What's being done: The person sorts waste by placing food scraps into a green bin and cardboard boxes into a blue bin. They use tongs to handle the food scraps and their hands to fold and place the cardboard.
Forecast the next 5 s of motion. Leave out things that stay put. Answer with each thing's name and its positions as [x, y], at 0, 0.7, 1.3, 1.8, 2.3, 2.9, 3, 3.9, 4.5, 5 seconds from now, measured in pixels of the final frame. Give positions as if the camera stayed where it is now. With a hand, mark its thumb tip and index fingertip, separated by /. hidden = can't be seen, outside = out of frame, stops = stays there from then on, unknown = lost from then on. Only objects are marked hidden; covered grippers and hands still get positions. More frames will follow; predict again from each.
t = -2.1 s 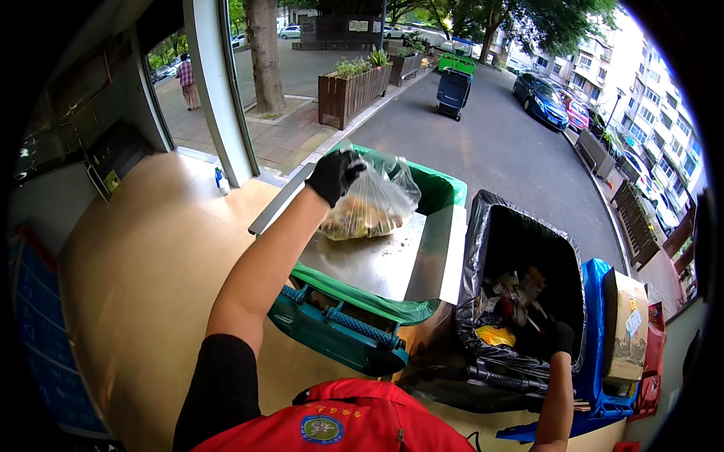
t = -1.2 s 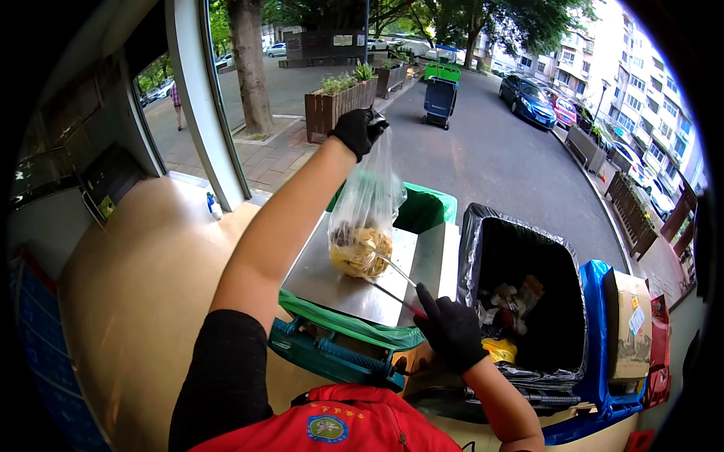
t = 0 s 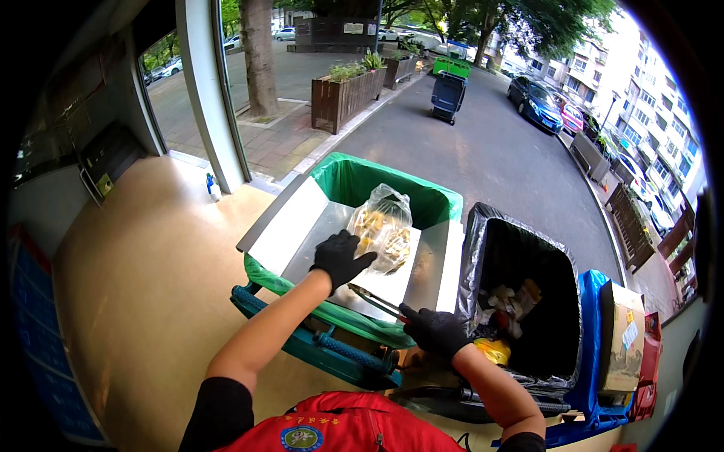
clear plastic bag of food scraps: [381, 232] [371, 243] [361, 241] [358, 238] [352, 238] [348, 229] [347, 227] [348, 214] [347, 238] [357, 239]
metal tongs with red handles: [382, 304] [398, 290] [392, 293] [394, 271] [380, 285] [382, 260] [386, 248] [405, 232] [391, 262] [419, 274]
left hand: [370, 256]/[356, 244] [333, 293]/[333, 292] [317, 268]/[313, 266] [311, 265]/[310, 264] [297, 259]/[296, 253] [298, 251]/[291, 253] [303, 244]/[296, 246] [301, 216]/[297, 226] [336, 290]/[329, 287] [349, 293]/[347, 292]
right hand: [409, 327]/[405, 309] [409, 311]/[411, 299] [409, 320]/[414, 294] [402, 294]/[408, 284] [396, 313]/[402, 288] [398, 291]/[400, 269] [400, 280]/[404, 261] [416, 265]/[417, 252] [406, 295]/[416, 265] [433, 300]/[437, 283]

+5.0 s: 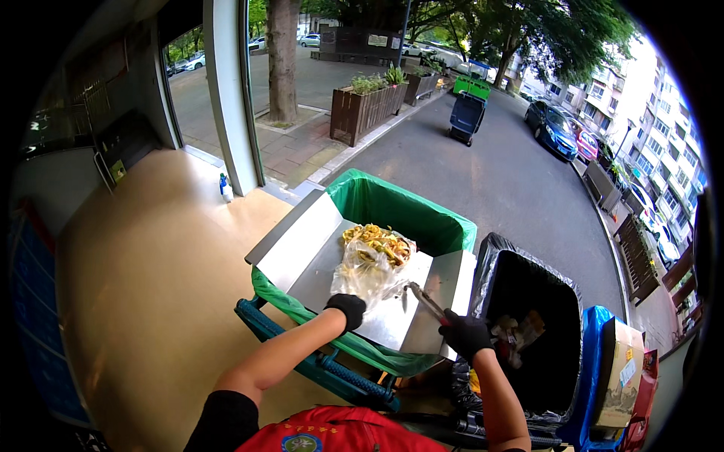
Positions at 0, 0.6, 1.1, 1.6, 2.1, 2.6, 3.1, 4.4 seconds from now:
clear plastic bag of food scraps: [371, 262] [370, 258] [391, 221] [409, 201] [383, 195] [379, 213] [415, 197] [603, 252]
metal tongs with red handles: [430, 305] [386, 286] [423, 248] [434, 218] [401, 211] [397, 230] [438, 215] [610, 292]
left hand: [358, 315]/[355, 314] [341, 305]/[334, 305] [315, 306]/[313, 292] [284, 315]/[283, 304] [265, 331]/[266, 320] [264, 354]/[264, 346] [261, 343]/[262, 335] [321, 328]/[325, 319]
right hand: [441, 331]/[447, 315] [394, 308]/[396, 293] [424, 266]/[430, 250] [436, 239]/[439, 229] [403, 229]/[403, 225] [399, 242]/[404, 239] [439, 237]/[444, 225] [599, 323]/[607, 310]

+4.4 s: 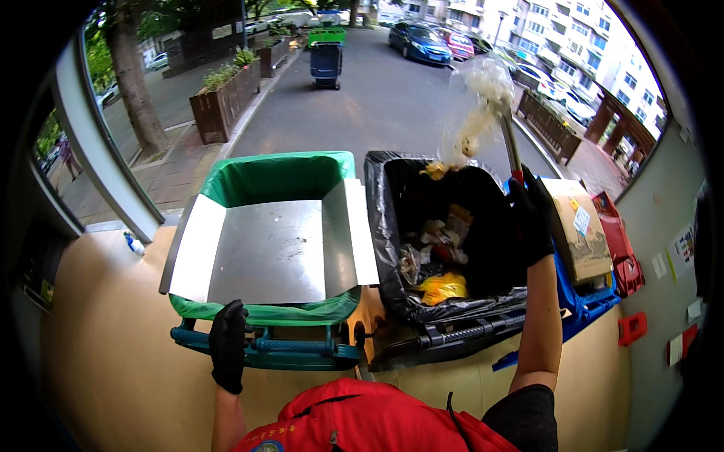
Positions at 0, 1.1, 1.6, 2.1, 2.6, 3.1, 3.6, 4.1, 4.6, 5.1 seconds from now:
clear plastic bag of food scraps: [475, 111] [444, 262] [437, 261] stops
metal tongs with red handles: [511, 149] [464, 258] [470, 242] [334, 266] [335, 193] [322, 198] [290, 216] [326, 210] [327, 186] [337, 201]
left hand: [238, 314]/[240, 305] [307, 330]/[302, 312] [297, 354]/[292, 341] [268, 412]/[262, 401] [246, 406]/[241, 398] [243, 389]/[236, 380] [239, 400]/[230, 391] [239, 401]/[233, 393] [241, 408]/[233, 400] [251, 413]/[245, 404]
right hand: [513, 183]/[517, 168] [465, 272]/[466, 254] [482, 266]/[489, 248] [364, 284]/[352, 265] [349, 202]/[349, 197] [336, 207]/[335, 199] [309, 224]/[304, 212] [335, 204]/[339, 205] [334, 188]/[332, 181] [352, 220]/[356, 202]

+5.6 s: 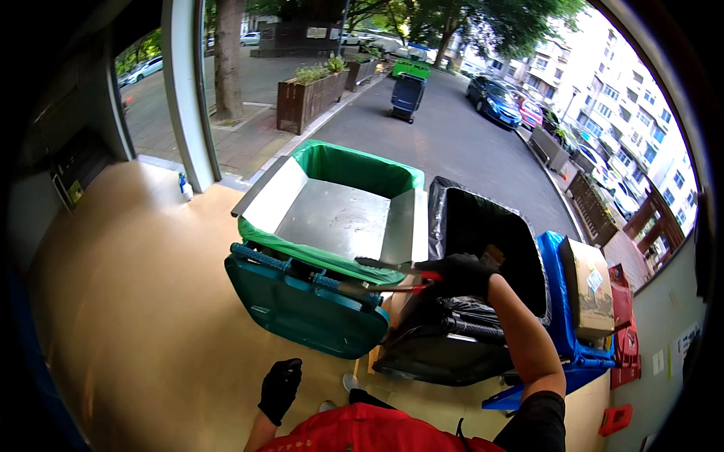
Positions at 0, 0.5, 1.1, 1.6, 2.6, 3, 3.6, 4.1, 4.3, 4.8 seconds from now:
metal tongs with red handles: [398, 277] [334, 293] [375, 309] stops
large printed cardboard box: [589, 287] [589, 287] [589, 287] [586, 296] [580, 282] [616, 229] [606, 263] [582, 287] [582, 293] [581, 282]
red paper gift bag: hidden [622, 307] [622, 307] [622, 307] [622, 307] [622, 307] [622, 307] [622, 307] [622, 307] [605, 304]
left hand: [298, 372]/[299, 364] [357, 389]/[354, 383] [534, 392]/[534, 384] [603, 304]/[603, 297] [615, 239]/[614, 231] [647, 216]/[651, 207] [616, 324]/[623, 317] [594, 332]/[600, 318] [582, 323]/[595, 312] [596, 303]/[591, 295]
right hand: [424, 295]/[421, 271] [340, 305]/[337, 276] [528, 426]/[531, 415] [544, 433]/[546, 428] [579, 411]/[580, 408] [606, 385]/[604, 384] [632, 328]/[641, 309] [628, 305]/[628, 294] [622, 314]/[625, 297] [612, 311]/[622, 301]

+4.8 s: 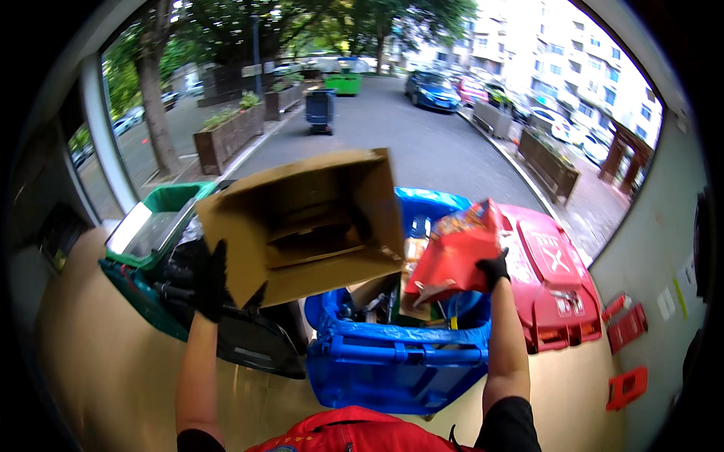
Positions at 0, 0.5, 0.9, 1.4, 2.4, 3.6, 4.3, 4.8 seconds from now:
large printed cardboard box: [305, 229] [348, 181] [327, 183] [328, 216] [304, 224] [253, 223] [290, 178] [319, 177]
red paper gift bag: [458, 253] [475, 126] [420, 172] [388, 195] [388, 171] [344, 183] [297, 160] [325, 164]
left hand: [224, 245]/[220, 238] [304, 180]/[303, 185] [303, 196]/[301, 195] [285, 238]/[283, 230] [294, 268]/[293, 251] [306, 289]/[306, 286] [256, 239]/[254, 220] [257, 224]/[246, 193]
right hand: [477, 260]/[505, 239] [548, 219]/[528, 172] [434, 239]/[393, 230] [435, 194]/[386, 173] [365, 193]/[350, 181] [298, 222]/[271, 207] [397, 172]/[385, 154] [409, 296]/[402, 282]

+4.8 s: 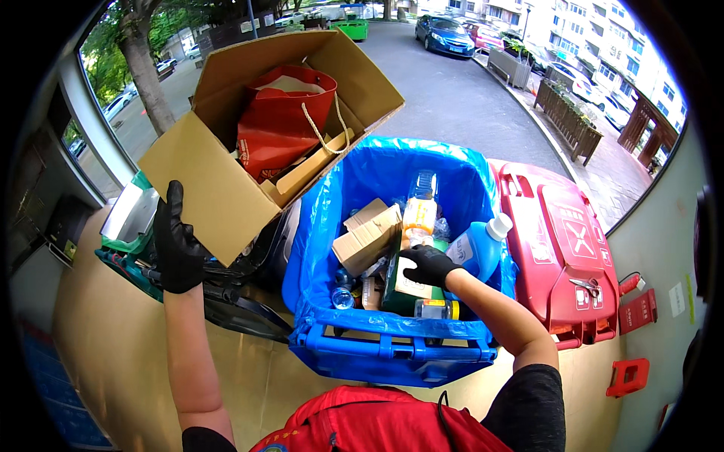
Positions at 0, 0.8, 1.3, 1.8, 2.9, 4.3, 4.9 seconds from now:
large printed cardboard box: [271, 141] [269, 164] [247, 175] [249, 206] [229, 207] [270, 199] [299, 192]
red paper gift bag: [283, 122] [282, 137] [256, 140] [269, 173] hidden [274, 97] hidden
small brown cardboard box: [366, 237] [359, 248] [419, 233] [376, 198] [326, 206] [371, 83] [376, 119]
left hand: [202, 212]/[185, 178] [197, 250]/[171, 222] [189, 238]/[175, 211] [212, 238]/[223, 234] [246, 284]/[243, 271] [212, 145]/[213, 144] [258, 175]/[261, 146]
right hand: [408, 271]/[400, 253] [370, 247]/[363, 242] [472, 288]/[480, 265] [422, 273]/[387, 231] [240, 221]/[238, 203] [293, 156]/[246, 142] [312, 208]/[298, 208]

